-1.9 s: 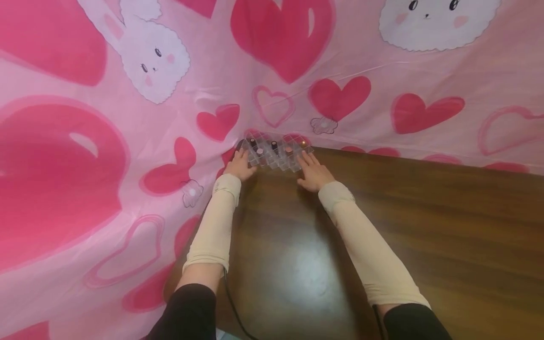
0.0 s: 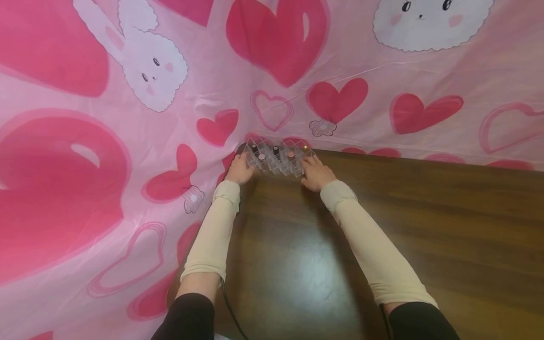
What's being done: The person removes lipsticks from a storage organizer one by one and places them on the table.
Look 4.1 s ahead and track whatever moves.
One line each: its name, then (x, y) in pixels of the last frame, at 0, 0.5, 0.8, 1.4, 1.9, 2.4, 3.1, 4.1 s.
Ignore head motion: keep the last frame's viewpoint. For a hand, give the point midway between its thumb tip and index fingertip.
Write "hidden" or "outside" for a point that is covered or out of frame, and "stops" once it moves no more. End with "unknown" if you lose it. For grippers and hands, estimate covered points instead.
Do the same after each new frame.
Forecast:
clear plastic lipstick organizer: (279, 158) (280, 160) (282, 162) (287, 166) (291, 169) (294, 171) (297, 174) (303, 177)
black lipstick with gold top: (255, 149) (258, 151) (259, 153) (264, 159) (268, 161) (271, 163) (273, 166) (279, 169)
left hand: (249, 158) (245, 153) (248, 153) (252, 158) (255, 160) (257, 162) (261, 163) (266, 167)
right hand: (302, 170) (306, 171) (309, 171) (316, 169) (327, 165) (332, 169) (334, 169) (341, 174)

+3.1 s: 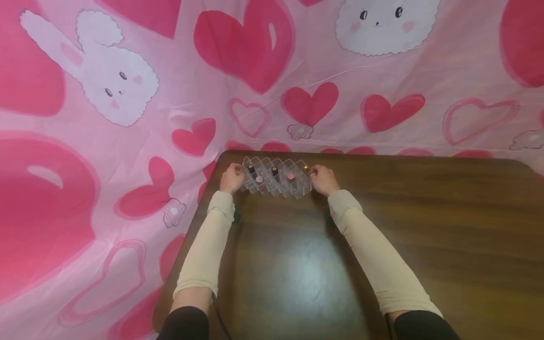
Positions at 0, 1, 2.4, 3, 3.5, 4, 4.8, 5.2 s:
clear plastic lipstick organizer: (277, 178) (283, 180) (293, 186) (299, 189) (306, 193) (312, 195) (320, 199) (323, 200)
black lipstick with gold top: (252, 171) (258, 174) (267, 178) (273, 182) (279, 185) (284, 187) (290, 191) (294, 192)
left hand: (240, 169) (246, 173) (257, 174) (266, 179) (271, 182) (276, 184) (284, 188) (287, 190)
right hand: (312, 171) (318, 175) (328, 180) (336, 185) (344, 187) (351, 190) (360, 195) (364, 198)

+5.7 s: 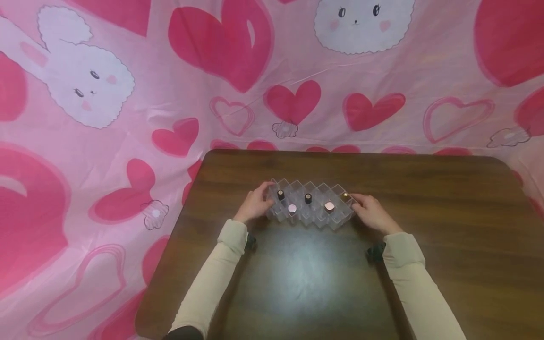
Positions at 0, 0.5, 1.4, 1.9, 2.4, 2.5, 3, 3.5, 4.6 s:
clear plastic lipstick organizer: (310, 204) (314, 209) (318, 216) stops
black lipstick with gold top: (280, 195) (284, 201) (285, 209) stops
left hand: (274, 193) (278, 198) (279, 206) (279, 206) (285, 207) stops
right hand: (351, 200) (356, 206) (360, 213) (362, 212) (365, 211) (367, 210) (358, 206) (332, 209) (288, 207)

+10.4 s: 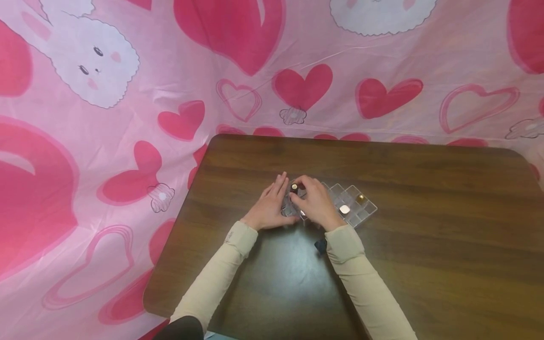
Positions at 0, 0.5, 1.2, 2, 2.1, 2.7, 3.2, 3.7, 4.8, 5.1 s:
black lipstick with gold top: (294, 190) (295, 187) (305, 185) (321, 185) (323, 185) (335, 183) (345, 181) (357, 181) (381, 183) (386, 186)
right hand: (292, 190) (293, 187) (303, 186) (319, 184) (322, 184) (335, 182) (344, 181) (357, 179) (384, 180) (388, 183)

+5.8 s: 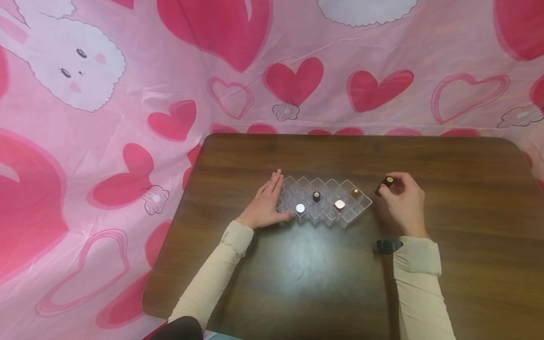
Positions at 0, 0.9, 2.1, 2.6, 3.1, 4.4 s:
right hand: (388, 181) (385, 187) (382, 187) (383, 186) (384, 185) (349, 181)

